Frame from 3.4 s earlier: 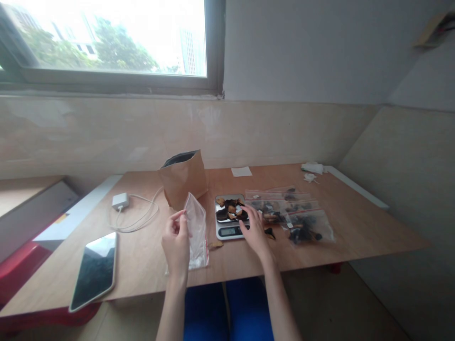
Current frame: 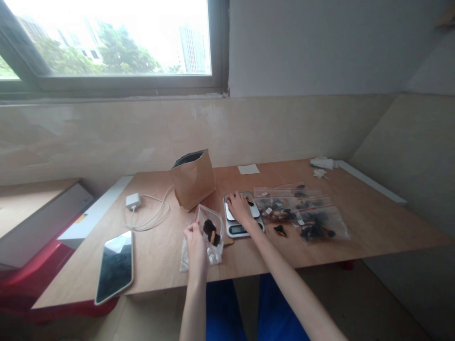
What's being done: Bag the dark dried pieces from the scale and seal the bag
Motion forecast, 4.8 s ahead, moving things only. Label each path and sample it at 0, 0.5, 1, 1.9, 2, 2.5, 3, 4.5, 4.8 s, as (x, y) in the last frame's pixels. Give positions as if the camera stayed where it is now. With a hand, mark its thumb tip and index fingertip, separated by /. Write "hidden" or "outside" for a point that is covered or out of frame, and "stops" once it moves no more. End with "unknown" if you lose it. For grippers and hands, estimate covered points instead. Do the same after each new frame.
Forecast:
clear zip bag with red seal: (211, 234) (213, 235) (217, 237) (216, 234) (216, 235) (216, 234) (215, 229) (235, 249) (235, 250)
bunch of dark dried pieces: (235, 201) (239, 198) (219, 205) (214, 229) (215, 230) (216, 228) (215, 223) (236, 257) (237, 258)
left hand: (196, 222)/(196, 225) (200, 223)/(198, 225) (206, 222)/(205, 225) (201, 225)/(200, 227) (202, 224)/(201, 227) (206, 224)/(204, 226) (206, 225)/(205, 224) (205, 231)/(210, 231) (207, 233)/(210, 235)
right hand: (228, 200)/(228, 199) (236, 193)/(234, 198) (222, 192)/(218, 199) (247, 205)/(241, 201) (248, 204)/(242, 203) (214, 208)/(212, 203) (222, 238)/(225, 213) (267, 225)/(253, 232) (265, 226)/(257, 233)

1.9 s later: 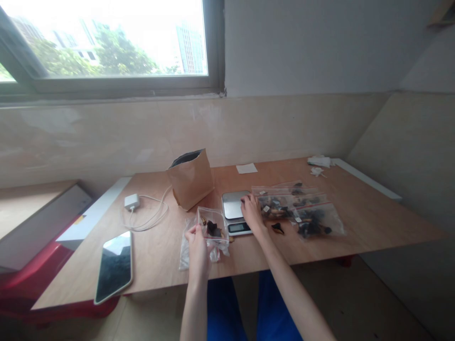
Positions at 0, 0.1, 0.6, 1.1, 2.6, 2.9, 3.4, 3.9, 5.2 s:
clear zip bag with red seal: (214, 233) (214, 233) (215, 233) (213, 228) (232, 247) stops
bunch of dark dried pieces: (213, 228) (213, 229) (214, 227) (213, 222) (234, 255) (235, 256) (235, 252) stops
left hand: (199, 224)/(198, 226) (200, 223)/(199, 226) (204, 223)/(203, 225) (204, 224)/(203, 223) (203, 230)/(208, 230) (205, 231)/(208, 233) (205, 234)/(208, 232) (207, 233)/(208, 236) (212, 235)/(212, 237)
right hand: (245, 204)/(240, 200) (246, 203)/(240, 202) (211, 207)/(209, 203) (220, 237)/(223, 212) (264, 223)/(251, 230) (262, 224)/(254, 231) (263, 224)/(255, 226) (264, 226)/(257, 229) (258, 228)/(254, 227)

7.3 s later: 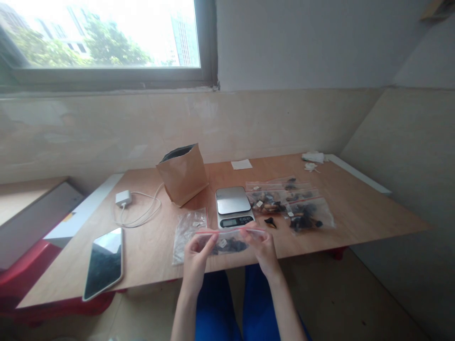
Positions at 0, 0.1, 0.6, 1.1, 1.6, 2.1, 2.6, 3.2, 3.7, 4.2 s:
clear zip bag with red seal: (230, 242) (230, 243) (231, 242) (230, 243) (231, 243) (231, 245) (231, 245) (230, 245) (230, 243) (275, 203)
bunch of dark dried pieces: (232, 245) (232, 245) (233, 245) (231, 245) (232, 245) (231, 248) (231, 247) (231, 249) (232, 248) (280, 209)
left hand: (216, 235)/(216, 234) (217, 236)/(217, 234) (221, 237)/(223, 232) (222, 238)/(224, 236) (225, 236)/(225, 233) (227, 235)/(228, 235) (225, 235)/(225, 241) (212, 230)/(226, 238) (199, 226)/(223, 232) (183, 228)/(206, 226)
right hand: (241, 230)/(239, 234) (241, 231)/(241, 236) (242, 230)/(242, 233) (236, 233)/(236, 237) (238, 230)/(235, 232) (233, 233)/(231, 236) (234, 233)/(229, 238) (254, 224)/(239, 237) (258, 219)/(242, 232) (294, 178)/(288, 190)

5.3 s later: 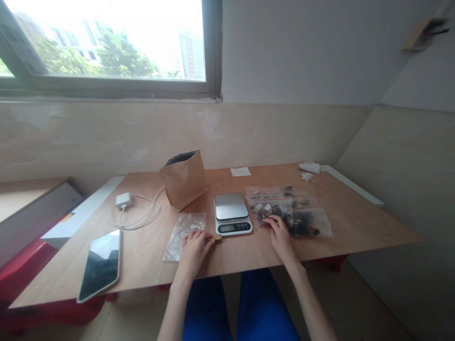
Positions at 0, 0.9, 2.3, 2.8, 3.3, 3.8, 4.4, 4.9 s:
brown paper pouch with red label: (184, 180) (184, 180) (201, 214) (202, 212) (203, 204) (200, 199) (191, 201) (194, 200)
long tan dried piece: (215, 238) (228, 204) stops
dark triangular dried piece: (267, 222) (239, 201) stops
tan and dark dried piece: hidden hidden hidden hidden hidden (229, 227) (241, 209) (236, 208)
left hand: (213, 240)/(212, 240) (197, 183)/(194, 170) (191, 246)/(190, 239) (191, 243)/(190, 236) (191, 228)/(190, 222) (183, 221)/(182, 216) (173, 222)/(170, 218) (176, 222)/(173, 217)
right hand: (276, 231)/(263, 222) (256, 228)/(246, 223) unknown

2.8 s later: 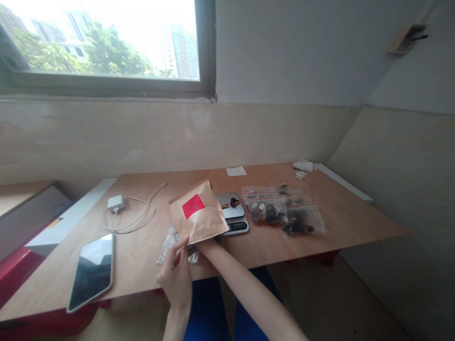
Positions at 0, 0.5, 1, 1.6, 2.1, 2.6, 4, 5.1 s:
brown paper pouch with red label: (198, 213) (198, 206) (195, 201) (186, 202) (189, 202) (193, 201) (195, 210) (196, 204)
tan and dark dried piece: hidden hidden (225, 227) (237, 208) (232, 208) (222, 211) hidden hidden
left hand: (187, 245)/(186, 238) (187, 230)/(186, 224) (179, 223)/(177, 218) (168, 225)/(164, 220) (171, 224)/(168, 220) (175, 225)/(173, 220) (188, 241)/(186, 235) (186, 225)/(186, 219)

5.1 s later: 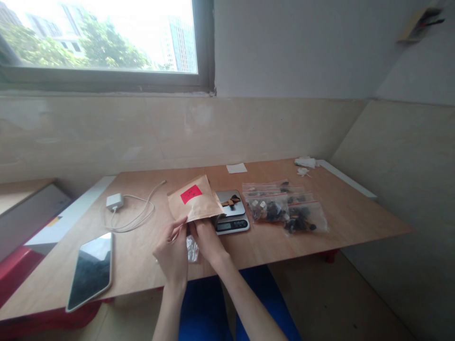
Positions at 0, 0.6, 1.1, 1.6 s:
brown paper pouch with red label: (194, 203) (198, 198) (186, 197) (186, 197)
small brown dried piece: hidden (201, 221) (244, 206) (239, 205)
left hand: (185, 224)/(185, 218) (188, 220)/(189, 215) (167, 218)/(165, 213) (167, 218)/(165, 213)
right hand: (192, 223)/(184, 215) (206, 219)/(200, 223) (246, 197)/(241, 204) (238, 193)/(240, 196)

